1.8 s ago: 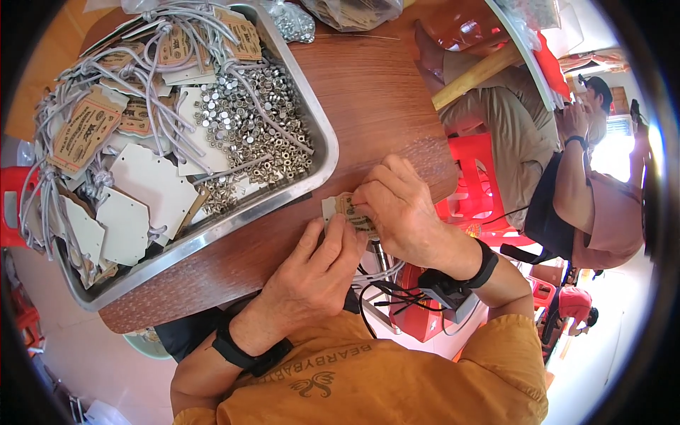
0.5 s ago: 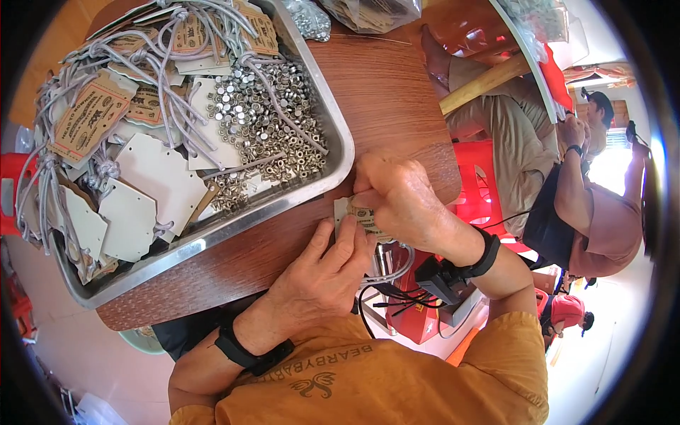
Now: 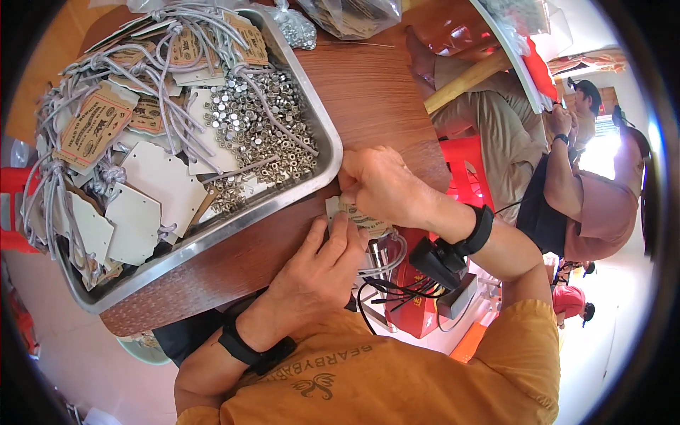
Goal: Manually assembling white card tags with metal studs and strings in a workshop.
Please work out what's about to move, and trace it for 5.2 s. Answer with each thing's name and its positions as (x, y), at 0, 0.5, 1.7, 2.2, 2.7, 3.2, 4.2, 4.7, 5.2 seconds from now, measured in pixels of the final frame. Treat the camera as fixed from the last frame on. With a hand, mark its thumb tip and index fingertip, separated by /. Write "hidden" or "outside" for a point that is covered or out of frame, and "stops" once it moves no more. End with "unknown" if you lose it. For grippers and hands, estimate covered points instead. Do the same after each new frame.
white card tag with brown label and grey cord: (359, 218) (363, 252) (274, 336) (275, 343) (262, 335) (267, 354) hidden hidden hidden
white card tag with brown label and grey cord: (95, 126) (95, 126) (95, 126) (95, 126) (95, 126) (95, 126) (95, 126) (95, 126) (110, 95)
left hand: (344, 265)/(357, 233) (337, 270)/(345, 246) (281, 339)/(268, 331) (260, 331)/(253, 327) (253, 331)/(251, 331) (257, 346)/(257, 343) (122, 355)/(114, 352) (82, 259)/(31, 230) (93, 143)/(94, 103)
right hand: (348, 188)/(347, 181) (397, 204)/(395, 197) (288, 322)/(298, 324) (276, 342)/(276, 327) (276, 327)/(277, 327) (278, 333)/(277, 348) (241, 322)/(221, 322) (215, 257)/(196, 257) (255, 242)/(252, 239)

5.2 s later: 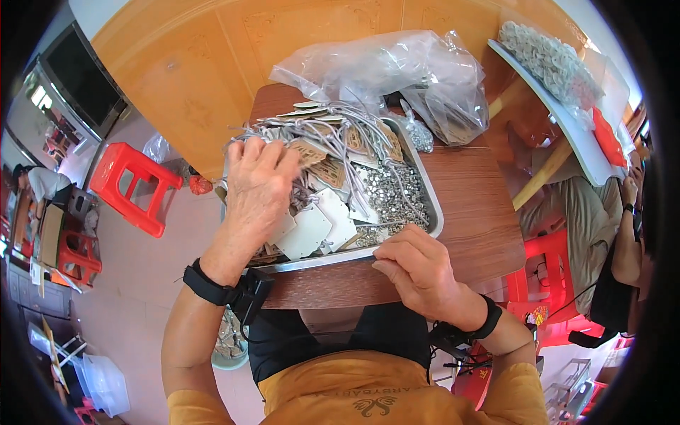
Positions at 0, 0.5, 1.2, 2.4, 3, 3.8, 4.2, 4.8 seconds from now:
white card tag with brown label and grey cord: (304, 155) (359, 226) (388, 291) (394, 291) (395, 291) (399, 289) (425, 282) (424, 280)
left hand: (283, 179)/(293, 155) (320, 216)/(325, 218) (387, 292)/(382, 277) (393, 290)/(390, 278) (393, 288)/(390, 277) (397, 287)/(393, 277) (419, 281)/(418, 271) (418, 277)/(416, 266)
right hand: (380, 265)/(381, 258) (404, 244)/(408, 230) (403, 291)/(404, 283) (398, 230)/(400, 229) (403, 230)/(401, 226) (404, 219)/(407, 215) (453, 230)/(457, 224) (454, 236)/(453, 228)

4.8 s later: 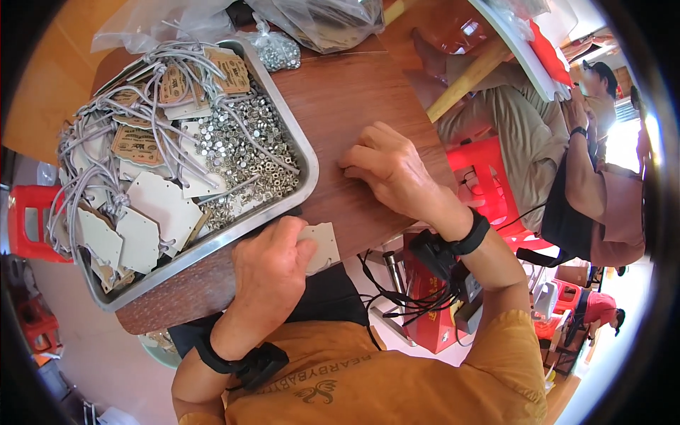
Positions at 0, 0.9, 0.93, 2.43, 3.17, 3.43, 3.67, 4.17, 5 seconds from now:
white card tag with brown label and grey cord: (317, 248) (316, 249) (316, 249) (328, 277) (324, 289) (329, 289) (317, 273) (304, 253) (307, 251)
left hand: (309, 242)/(303, 228) (305, 251)/(308, 229) (305, 252)/(309, 231) (315, 292)/(313, 275) (320, 315)/(314, 303) (325, 312)/(322, 297) (309, 292)/(299, 269) (291, 275)/(275, 251) (296, 270)/(287, 246)
right hand: (352, 171)/(348, 162) (330, 244)/(334, 235) (331, 245)/(334, 235) (329, 291)/(344, 272) (329, 306)/(340, 286) (331, 306)/(337, 288) (345, 264)/(360, 241) (339, 204)/(346, 195) (338, 180)/(338, 175)

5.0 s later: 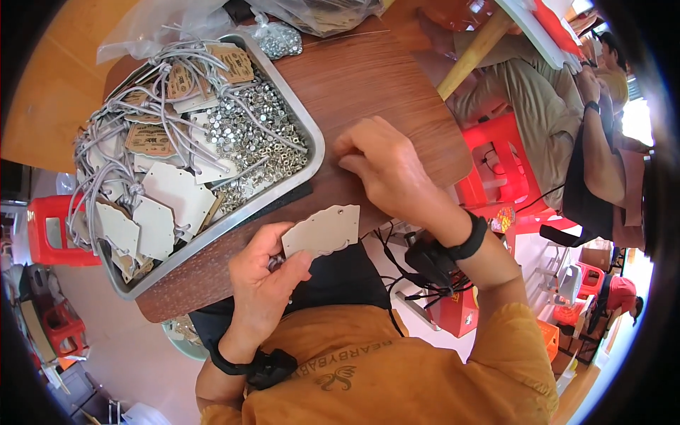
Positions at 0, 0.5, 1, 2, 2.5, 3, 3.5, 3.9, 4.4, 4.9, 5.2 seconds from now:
left hand: (310, 250)/(302, 228) (324, 247)/(318, 230) (326, 245)/(326, 229) (324, 243)/(323, 225) stops
right hand: (349, 160)/(348, 155) (340, 239)/(331, 222) (342, 246)/(331, 220) (340, 239)/(327, 214) (342, 241)/(325, 215) (347, 232)/(326, 202) (349, 252)/(328, 221) (340, 235)/(322, 216) (338, 226)/(335, 212) (342, 229)/(347, 218) (340, 230)/(345, 217)

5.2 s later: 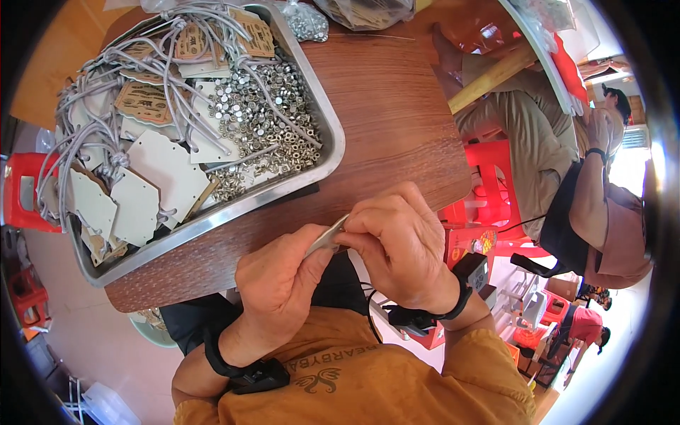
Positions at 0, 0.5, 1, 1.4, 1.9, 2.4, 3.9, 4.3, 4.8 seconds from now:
white card tag with brown label and grey cord: (328, 236) (333, 236) (334, 240) (341, 245) (347, 258) (348, 258) (315, 241) (313, 237) (305, 238)
left hand: (329, 250)/(326, 228) (326, 255)/(327, 228) (329, 258)/(329, 235) (326, 260)/(333, 235) (322, 275)/(336, 244) (322, 284)/(335, 249) (301, 249)/(296, 231) (295, 241)/(295, 226) (300, 243)/(297, 226)
right hand: (343, 236)/(356, 226) (343, 239)/(355, 228) (348, 243)/(358, 231) (346, 248)/(362, 224) (346, 272)/(361, 246) (348, 272)/(366, 245) (272, 157)/(269, 152) (285, 159)/(281, 153) (303, 214)/(298, 203)

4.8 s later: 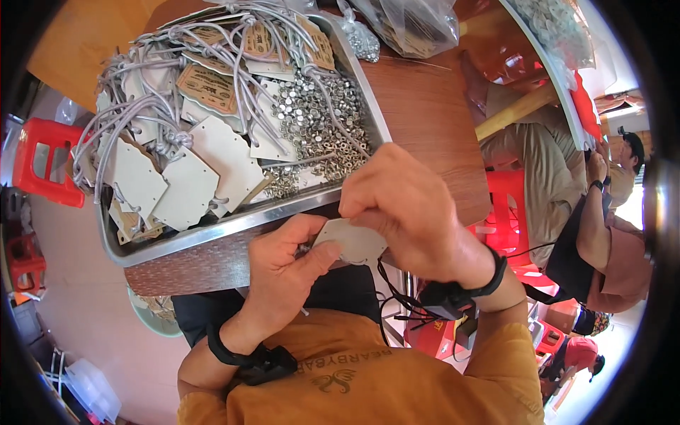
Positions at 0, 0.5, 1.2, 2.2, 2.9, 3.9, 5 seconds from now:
white card tag with brown label and grey cord: (350, 241) (348, 236) (360, 235) (371, 239) (375, 257) (376, 273) (363, 226)
left hand: (342, 246)/(338, 230) (354, 248)/(351, 228) (364, 249)/(351, 227) (360, 253)/(351, 228) (368, 283)/(366, 271) (379, 290)/(377, 263) (375, 256)/(359, 220)
right hand: (352, 218)/(353, 208) (355, 239)/(361, 231) (363, 242)/(371, 229) (370, 241)/(387, 223) (375, 272)/(390, 262) (383, 270)/(403, 262) (323, 132)/(312, 130)

